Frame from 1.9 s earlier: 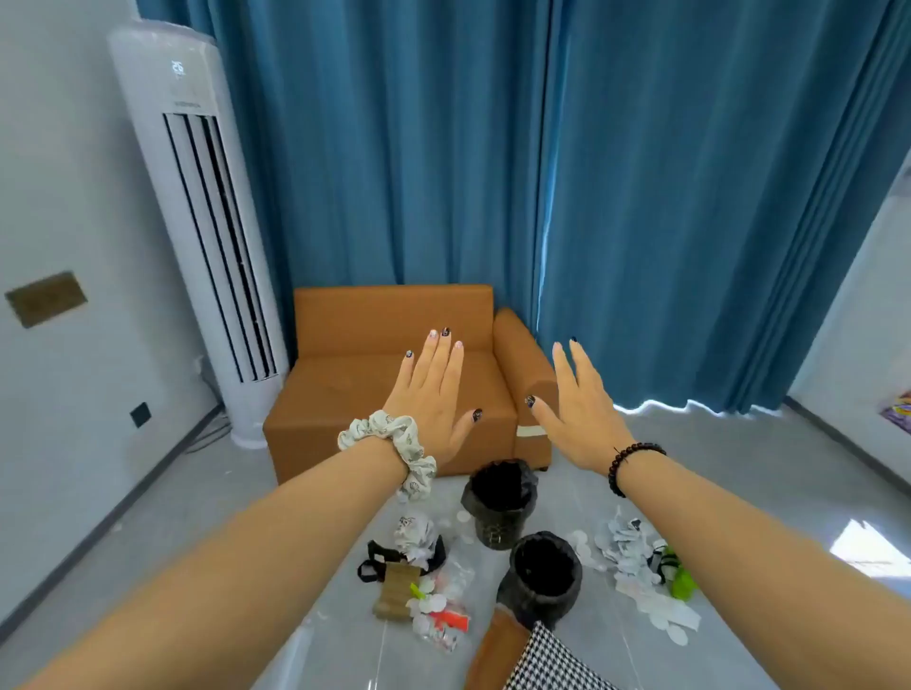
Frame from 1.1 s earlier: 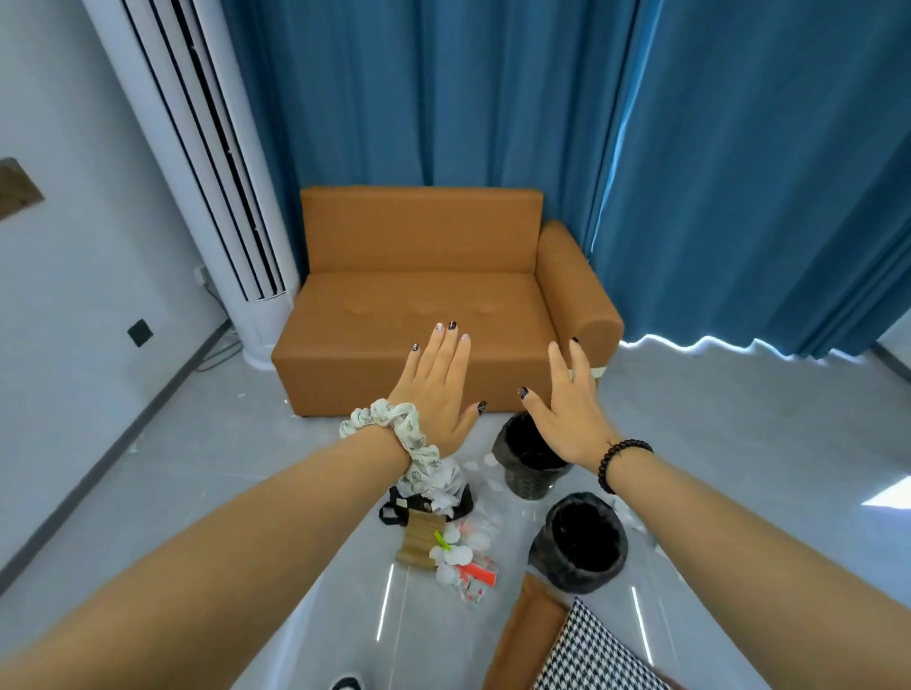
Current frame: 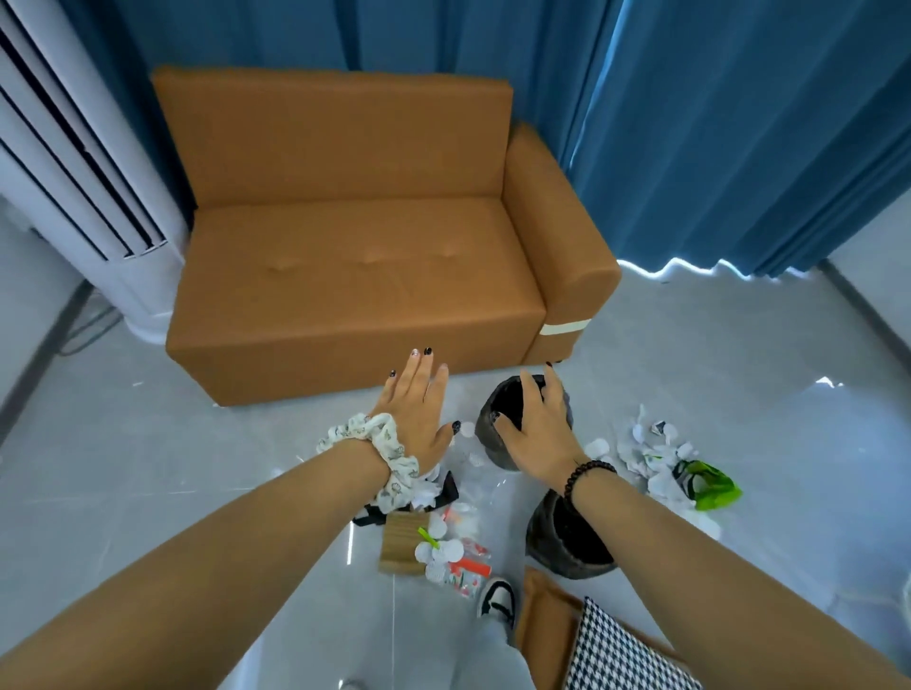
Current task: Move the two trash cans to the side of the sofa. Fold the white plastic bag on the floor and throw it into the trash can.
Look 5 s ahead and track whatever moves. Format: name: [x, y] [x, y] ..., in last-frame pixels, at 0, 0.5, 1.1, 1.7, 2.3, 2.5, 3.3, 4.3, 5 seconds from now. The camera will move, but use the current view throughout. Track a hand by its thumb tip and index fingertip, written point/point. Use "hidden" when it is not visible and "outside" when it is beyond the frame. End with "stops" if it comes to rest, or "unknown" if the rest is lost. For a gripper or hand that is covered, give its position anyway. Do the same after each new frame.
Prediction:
patterned trash can with black liner: [505, 413] [505, 413] [505, 413] [505, 413] [520, 425] [528, 414] [540, 376] stops
dark trash can with black liner: [565, 538] [565, 538] [565, 538] [565, 538] [580, 528] [580, 533] [535, 467] [533, 454] [533, 454]
left hand: [454, 417]/[440, 361] [506, 375]/[485, 332] [521, 369]/[507, 331] [540, 415]/[523, 389] [521, 440]/[510, 444] [528, 427]/[512, 430] [492, 433]/[494, 426] [444, 480]/[448, 477] [416, 493]/[417, 487]
right hand: [497, 410]/[526, 364] [532, 366]/[543, 328] [568, 373]/[575, 345] [568, 409]/[573, 400] [565, 481]/[552, 475] [568, 486]/[553, 480] [556, 422]/[553, 425] [492, 454]/[489, 449] [447, 473]/[440, 470]

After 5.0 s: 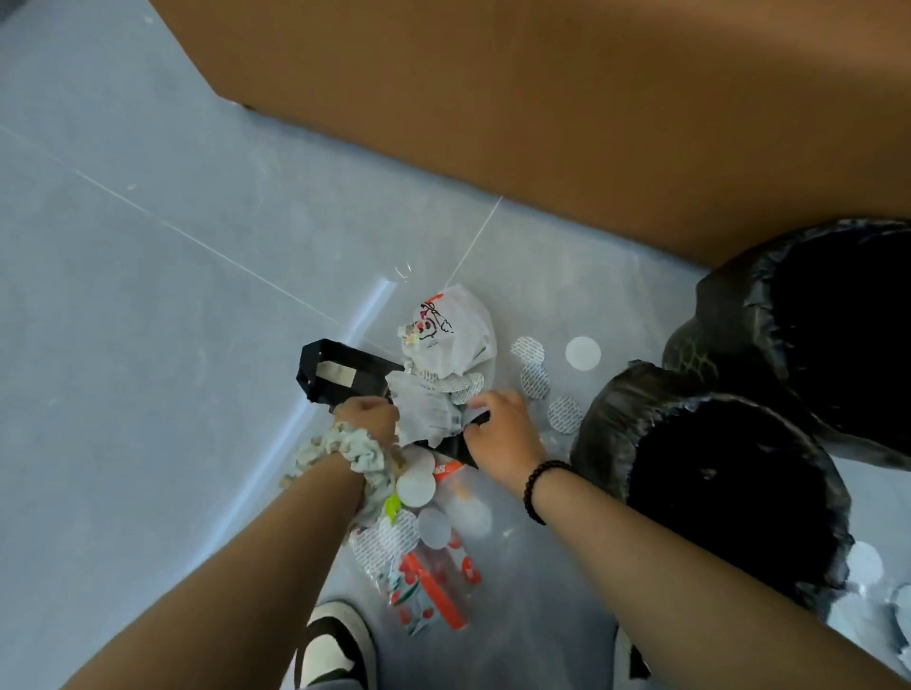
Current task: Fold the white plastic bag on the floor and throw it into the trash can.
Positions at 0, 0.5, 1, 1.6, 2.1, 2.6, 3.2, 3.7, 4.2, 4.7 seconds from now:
white printed plastic bag: [423, 408] [441, 406] [498, 483] outside hidden outside outside outside outside outside
left hand: [392, 416]/[393, 409] [442, 412]/[402, 397] [502, 444]/[485, 415] outside/[296, 567] unknown
right hand: [473, 422]/[466, 404] [504, 375]/[498, 370] [570, 477]/[577, 429] outside unknown

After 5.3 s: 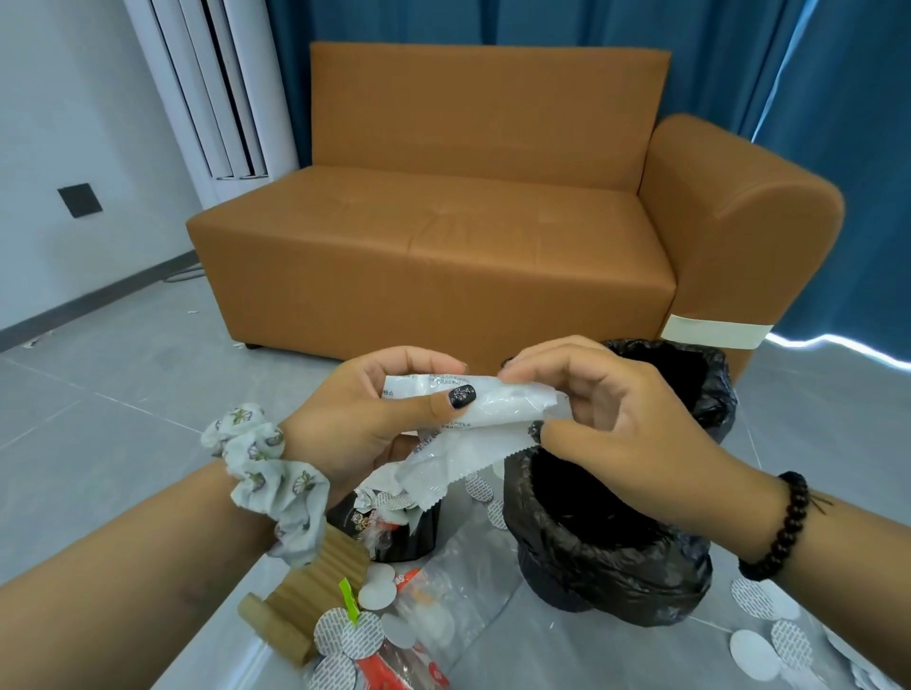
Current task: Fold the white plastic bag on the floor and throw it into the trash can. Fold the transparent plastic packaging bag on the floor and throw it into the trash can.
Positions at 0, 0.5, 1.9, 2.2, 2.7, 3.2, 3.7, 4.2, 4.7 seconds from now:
white printed plastic bag: [470, 424] [491, 406] [591, 466] [584, 494] [557, 523] [544, 550] [528, 584] [528, 584] hidden
clear tulip-print packaging bag with red header: [396, 667] [396, 667] [396, 667] [396, 667] [396, 667] [396, 667] [396, 667] outside [423, 647]
left hand: [480, 413]/[473, 381] [476, 401]/[482, 399] [460, 473]/[457, 455] [463, 473]/[465, 459] [460, 472]/[462, 455] [459, 517]/[455, 486] [449, 522]/[444, 484] [447, 525]/[448, 486] [458, 498]/[449, 425]
right hand: [541, 430]/[503, 389] [526, 414]/[509, 367] [596, 467]/[605, 448] [602, 494]/[596, 483] [571, 563]/[576, 551] [550, 621]/[519, 557] outside [443, 631]/[431, 636] [537, 492]/[522, 500]

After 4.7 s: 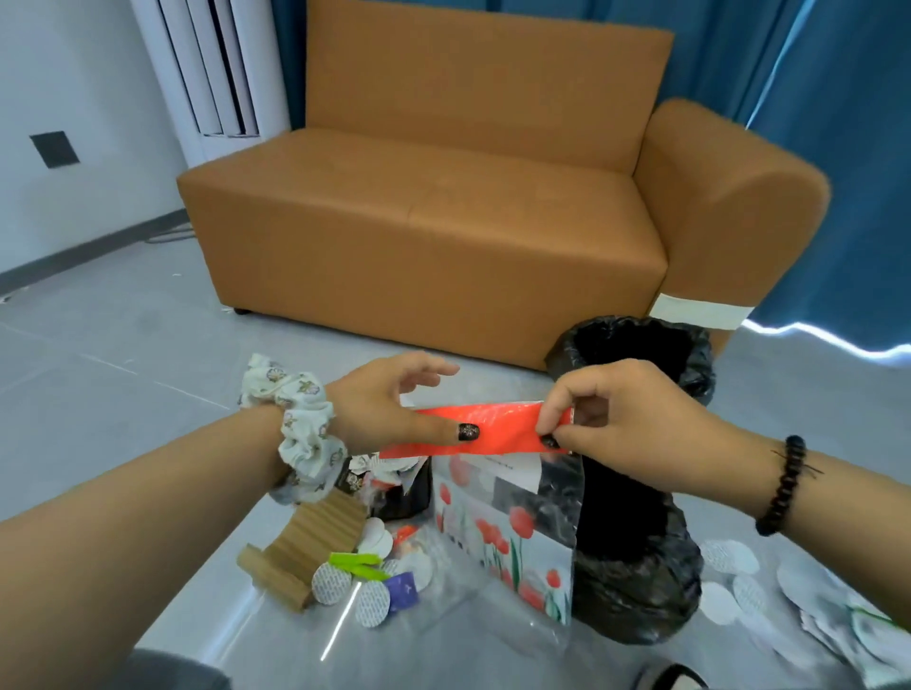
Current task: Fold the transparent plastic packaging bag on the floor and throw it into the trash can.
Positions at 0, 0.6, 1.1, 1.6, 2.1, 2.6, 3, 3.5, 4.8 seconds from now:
clear tulip-print packaging bag with red header: [501, 505] [546, 499] [547, 473] [544, 487] [530, 486] [548, 487] [522, 476] [540, 485] [534, 462]
left hand: [477, 437]/[465, 374] [478, 403]/[486, 357] [475, 343]/[503, 328] [440, 408]/[480, 357] [463, 366]/[473, 346] [446, 361]/[479, 339] [451, 361]/[474, 324] [453, 372]/[477, 349] [489, 369]/[476, 356]
right hand: [551, 433]/[539, 437] [634, 398]/[623, 342] [644, 364]/[604, 345] [645, 391]/[617, 364] [620, 377]/[603, 361] [630, 370]/[619, 349] [620, 396]/[601, 361] [618, 378]/[609, 363] [605, 401]/[584, 374]

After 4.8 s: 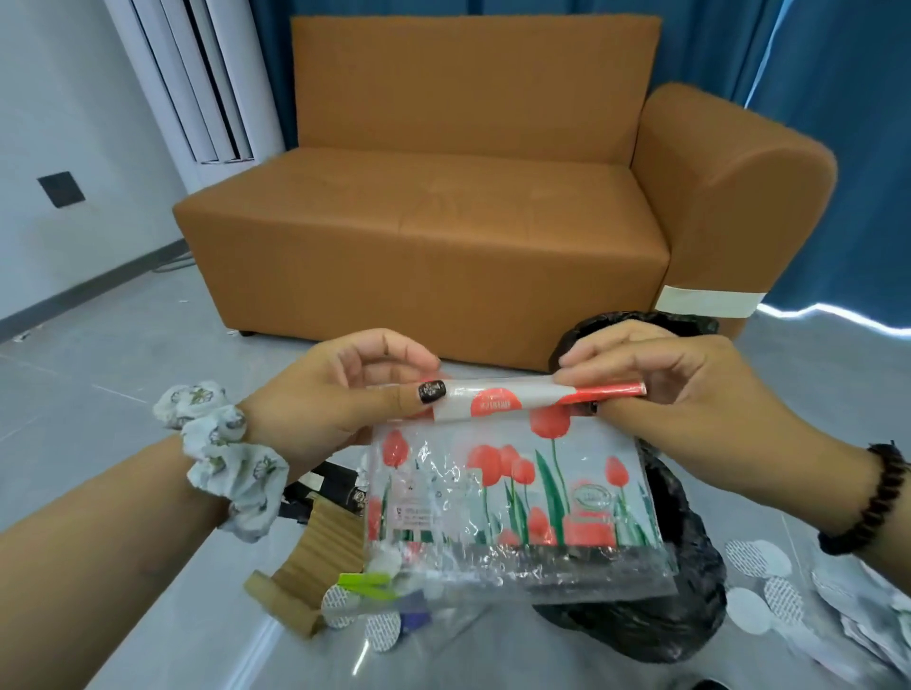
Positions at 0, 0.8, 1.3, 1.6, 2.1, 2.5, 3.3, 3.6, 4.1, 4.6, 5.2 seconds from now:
clear tulip-print packaging bag with red header: [512, 484] [510, 443] [503, 424] [493, 405] [511, 402] [500, 399] [522, 408] [581, 432] [566, 496] [550, 493] [577, 512]
left hand: [451, 388]/[444, 373] [438, 412]/[456, 393] [450, 421]/[462, 386] [428, 414]/[445, 370] [434, 389]/[451, 383] [446, 415]/[452, 382] [439, 461]/[440, 415] [444, 472]/[445, 431] [444, 509]/[456, 475] [445, 515]/[449, 486] [445, 531]/[447, 498]
right hand: [587, 412]/[559, 386] [574, 419]/[566, 382] [574, 409]/[567, 382] [578, 403]/[550, 368] [584, 405]/[568, 380] [578, 410]/[564, 381] [599, 403]/[612, 366] [621, 404]/[620, 377] [574, 471]/[562, 454] [540, 491]/[552, 487] [558, 476]/[574, 488]

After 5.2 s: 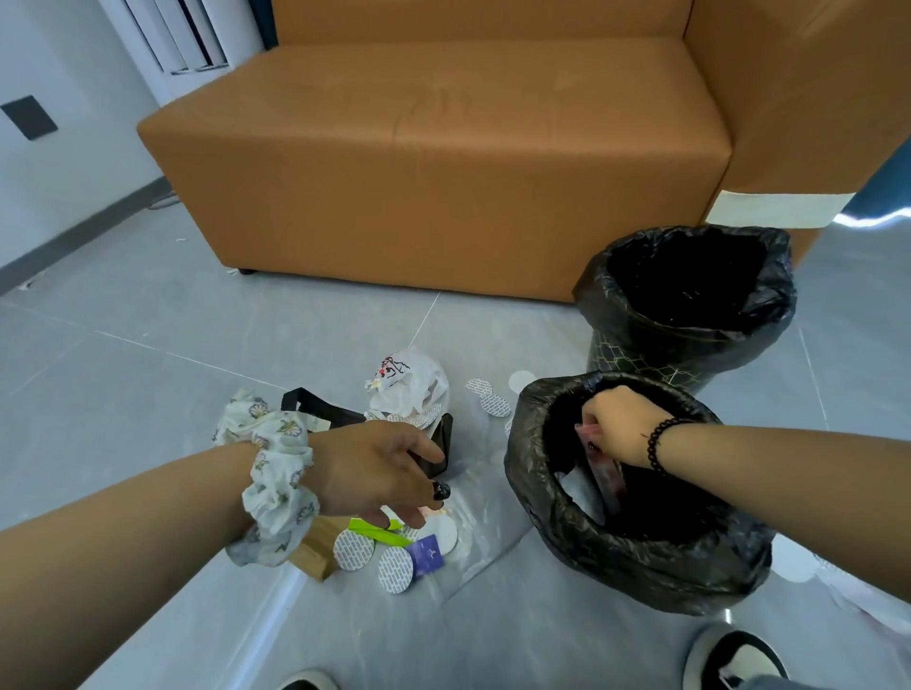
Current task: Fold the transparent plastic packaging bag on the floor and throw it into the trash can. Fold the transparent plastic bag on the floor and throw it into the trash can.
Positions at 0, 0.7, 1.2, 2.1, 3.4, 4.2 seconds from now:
clear tulip-print packaging bag with red header: [604, 469] [602, 507] stops
plain transparent plastic bag: [480, 524] [480, 524] [480, 524] [480, 516] [454, 554] [521, 438]
left hand: [441, 505]/[447, 460] [425, 498]/[432, 469] [472, 541]/[469, 518] [495, 595]/[482, 579] [424, 493]/[465, 425] [434, 413]/[472, 386]
right hand: [582, 426]/[600, 440] [528, 429]/[512, 426] [521, 475]/[502, 461] [525, 478]/[500, 464] [581, 503]/[552, 371] [620, 373]/[601, 395]

